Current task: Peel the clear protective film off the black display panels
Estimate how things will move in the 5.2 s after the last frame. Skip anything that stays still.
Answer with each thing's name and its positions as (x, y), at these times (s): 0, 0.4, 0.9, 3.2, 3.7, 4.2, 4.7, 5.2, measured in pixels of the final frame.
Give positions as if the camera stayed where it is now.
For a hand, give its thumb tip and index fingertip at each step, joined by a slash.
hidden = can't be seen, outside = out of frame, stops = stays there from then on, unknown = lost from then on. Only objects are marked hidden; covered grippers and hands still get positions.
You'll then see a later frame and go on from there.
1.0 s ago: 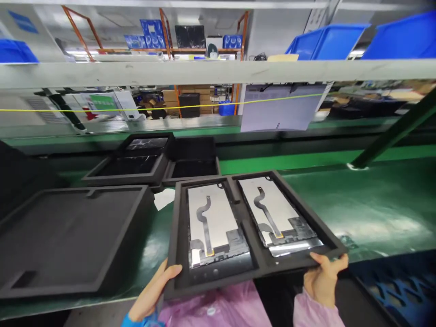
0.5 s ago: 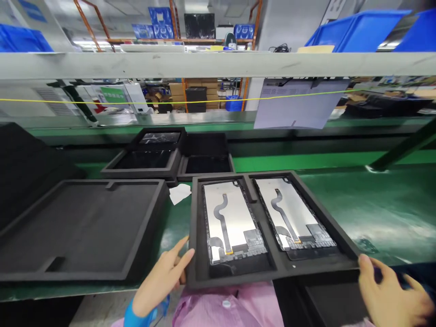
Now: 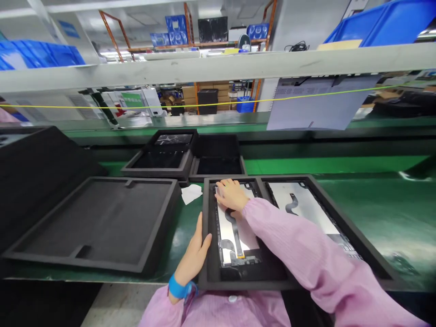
black foam tray: (276, 232) (283, 240) stops
black display panel: (237, 232) (242, 236) (291, 228) (249, 221) (233, 227) (218, 234) (226, 231) (236, 223)
left hand: (210, 230)/(200, 213) (209, 230)/(200, 214) (242, 230)/(230, 202) (221, 247)/(200, 204) (202, 225)/(188, 195) (184, 234)/(175, 202) (200, 207)/(198, 188) (193, 211)/(192, 201)
right hand: (216, 197)/(218, 190) (213, 189)/(219, 188) (273, 139)/(272, 155) unknown

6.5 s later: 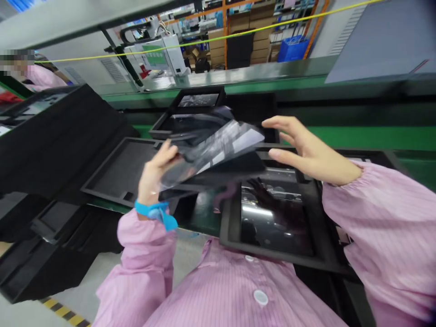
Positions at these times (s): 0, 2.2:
black display panel: (213, 154) (169, 176)
black display panel: (274, 213) (250, 242)
left hand: (166, 144)/(162, 133) (235, 178)/(243, 175)
right hand: (269, 151)/(261, 129) (219, 192)/(213, 193)

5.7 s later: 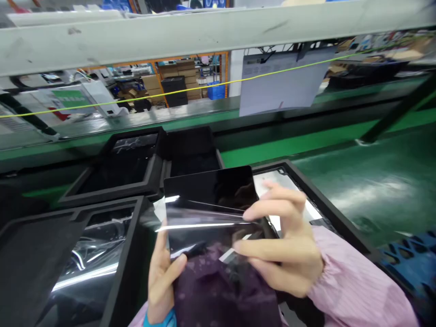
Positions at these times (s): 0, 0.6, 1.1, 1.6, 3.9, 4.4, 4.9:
black display panel: (218, 254) (211, 249) (208, 241) (208, 235) hidden outside (6, 276)
left hand: (184, 245)/(162, 216) (177, 215)/(177, 202) unknown
right hand: (253, 254)/(241, 254) (229, 227)/(234, 221) (216, 184)/(226, 191) (214, 183)/(225, 191) (193, 214)/(200, 217) unknown

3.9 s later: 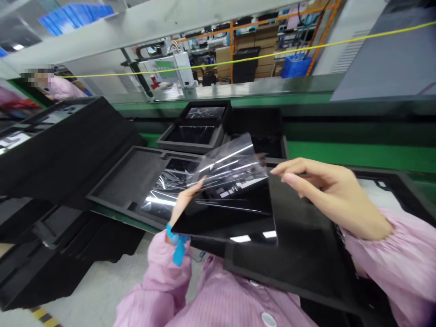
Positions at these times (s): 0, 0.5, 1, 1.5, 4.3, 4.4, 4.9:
black display panel: hidden (115, 149) (136, 174) stops
black display panel: (378, 200) (378, 200) (378, 200) (411, 253) (305, 230) (314, 224) (325, 221)

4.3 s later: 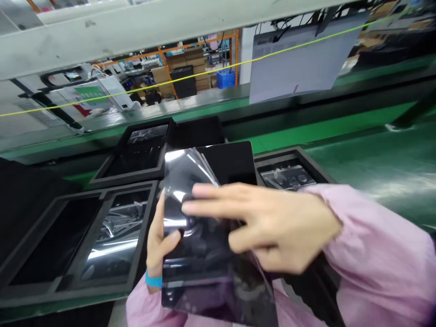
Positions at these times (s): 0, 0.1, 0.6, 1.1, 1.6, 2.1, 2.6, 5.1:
black display panel: (215, 236) (216, 229) (224, 219) (234, 206) (224, 208) (52, 184) (109, 232) (115, 241)
black display panel: (290, 182) (290, 182) (290, 182) (290, 182) (290, 182) (290, 182) (290, 182) (229, 242)
left hand: (178, 223)/(165, 189) (175, 208)/(171, 183) (188, 207)/(185, 193) (185, 198)/(179, 178) (184, 196)/(174, 169) (54, 211)/outside (123, 233)/(133, 206) unknown
right hand: (251, 252)/(247, 253) (238, 219)/(241, 217) (225, 163)/(237, 171) (224, 161)/(239, 165) (219, 157)/(236, 160) (266, 163)/(269, 165) (254, 172)/(262, 171) (261, 322)/(232, 299)

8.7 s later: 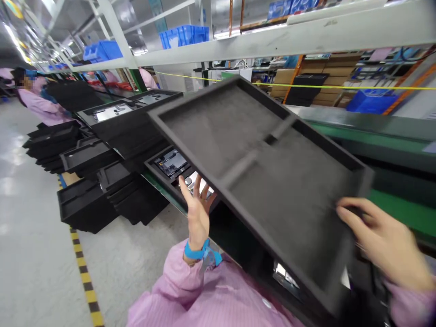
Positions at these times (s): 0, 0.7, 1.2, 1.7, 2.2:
black foam tray: (262, 163) (193, 164) (195, 163) (205, 163) (205, 163)
black display panel: (290, 277) (290, 277) (290, 277) (340, 268) hidden
left hand: (189, 194)/(176, 174) (173, 174)/(169, 172) (177, 180)/(168, 174) (200, 182)/(188, 168) (356, 266)/(347, 231)

